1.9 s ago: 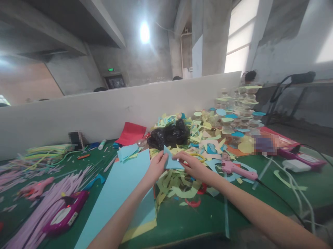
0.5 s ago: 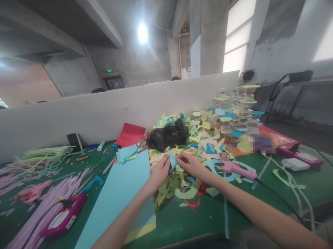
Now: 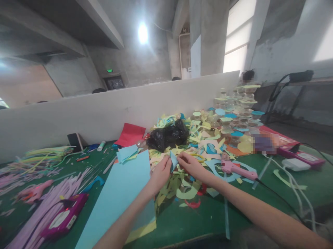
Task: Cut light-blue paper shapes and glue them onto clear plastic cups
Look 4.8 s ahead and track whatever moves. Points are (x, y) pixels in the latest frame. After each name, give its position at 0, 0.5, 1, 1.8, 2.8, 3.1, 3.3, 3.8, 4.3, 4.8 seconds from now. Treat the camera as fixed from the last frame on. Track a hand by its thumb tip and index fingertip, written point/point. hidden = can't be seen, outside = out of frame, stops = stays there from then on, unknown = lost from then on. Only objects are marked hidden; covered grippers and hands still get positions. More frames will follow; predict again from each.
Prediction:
folded light-blue paper piece: (173, 160) (173, 159) (173, 158) (176, 159) (178, 155) (178, 155) (177, 154) (177, 154) (174, 160) (172, 159)
left hand: (171, 159)/(174, 163) (177, 164)/(175, 166) (173, 162)/(174, 166) (177, 165)/(176, 171) (176, 162)/(175, 170) (177, 160)/(176, 164) (176, 161)/(176, 163) (176, 160)/(176, 162) (175, 160)/(175, 164) (171, 158)/(171, 163)
right hand: (176, 158)/(178, 163) (176, 159)/(180, 164) (176, 160)/(178, 160) (176, 158)/(179, 160) (176, 159)/(177, 162) (176, 162)/(177, 165) (175, 163)/(177, 165) (176, 161)/(179, 164) (174, 167)/(179, 170) (175, 161)/(178, 161)

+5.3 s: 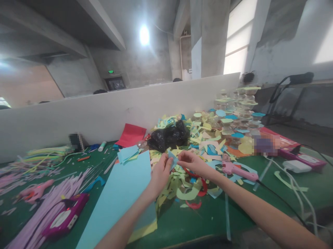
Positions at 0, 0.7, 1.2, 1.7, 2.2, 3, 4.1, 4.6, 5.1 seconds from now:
folded light-blue paper piece: (173, 159) (174, 159) (174, 158) (171, 154) (170, 151) (154, 145) (156, 144) (156, 143) (160, 143)
red-handled scissors: hidden hidden hidden (189, 169) (187, 166) (182, 155) (184, 158) (182, 163) (181, 164)
left hand: (172, 158)/(171, 163) (173, 160)/(174, 163) (173, 160)/(173, 161) (170, 160)/(171, 162) (169, 157)/(169, 160) (156, 150)/(156, 152) (156, 149)/(155, 151) (157, 149)/(157, 149) (159, 150)/(157, 151)
right hand: (176, 164)/(180, 162) (176, 165)/(180, 169) (177, 160)/(180, 169) (185, 152)/(189, 161) (187, 166)/(192, 161) (182, 159)/(188, 153) (178, 164)/(186, 163) (176, 169)/(184, 169) (175, 170)/(184, 170)

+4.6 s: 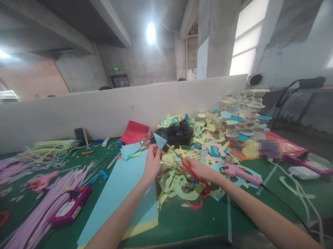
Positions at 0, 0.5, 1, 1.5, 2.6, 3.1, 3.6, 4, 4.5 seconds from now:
folded light-blue paper piece: (160, 141) (163, 141) (166, 142) (167, 144) (166, 145) stops
left hand: (161, 147)/(161, 147) (163, 148)/(161, 148) (164, 149)/(163, 149) (166, 151)/(164, 153) (167, 152)/(166, 154) (170, 152)/(168, 155) stops

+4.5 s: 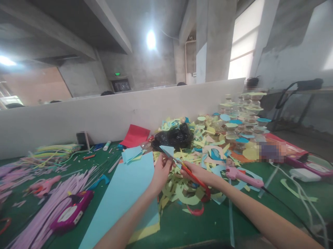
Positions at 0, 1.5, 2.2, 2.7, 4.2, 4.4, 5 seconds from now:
left hand: (173, 157)/(171, 159) (173, 156)/(172, 160) (169, 155)/(169, 162) (175, 161)/(175, 165) (172, 158)/(171, 163) stops

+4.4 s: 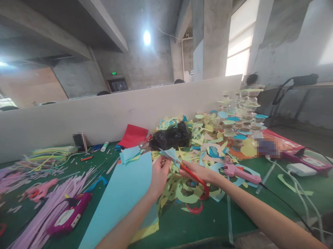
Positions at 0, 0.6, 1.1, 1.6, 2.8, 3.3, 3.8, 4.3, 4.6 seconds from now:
folded light-blue paper piece: (170, 154) (170, 154) (170, 154) (170, 154) (172, 157) (172, 157) (174, 162) (178, 164) (178, 164)
red-handled scissors: (183, 167) (182, 167) (182, 167) (182, 167) (182, 167) (182, 167) (183, 167) (187, 159) (188, 158)
left hand: (171, 158)/(170, 163) (170, 158)/(170, 162) (168, 155)/(168, 159) (168, 155)/(167, 160) (166, 155)/(165, 161) (165, 154)/(164, 163) (166, 155)/(163, 163) (159, 152)/(156, 149) (168, 161)/(170, 155)
right hand: (178, 175)/(185, 173) (177, 175)/(184, 172) (176, 173)/(185, 172) (176, 173)/(186, 172) (177, 174)/(184, 173) (177, 175)/(185, 173) (176, 174)/(188, 175) (180, 160)/(190, 168) (180, 158)/(190, 166)

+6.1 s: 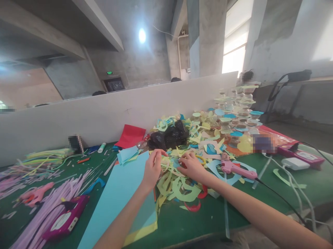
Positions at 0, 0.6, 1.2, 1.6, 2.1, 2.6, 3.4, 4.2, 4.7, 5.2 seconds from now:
folded light-blue paper piece: (175, 163) (174, 164) (175, 161) (174, 161) (175, 156) (176, 158) (177, 157) (176, 158) (174, 161) (173, 159)
left hand: (161, 153)/(166, 157) (160, 153)/(165, 158) (177, 167)/(175, 157) (174, 163)/(173, 156) (176, 162)/(173, 166) (177, 163)/(175, 165) (177, 162)/(179, 161) (170, 158)/(172, 151) (167, 156)/(169, 153) (167, 155)/(168, 153)
right hand: (179, 167)/(180, 166) (177, 169)/(174, 165) (178, 157)/(173, 158) (178, 157)/(173, 158) (178, 155)/(177, 148) (177, 155)/(174, 155) (178, 154)/(175, 158) (177, 157)/(175, 158) (179, 165)/(173, 158) (177, 164)/(176, 164)

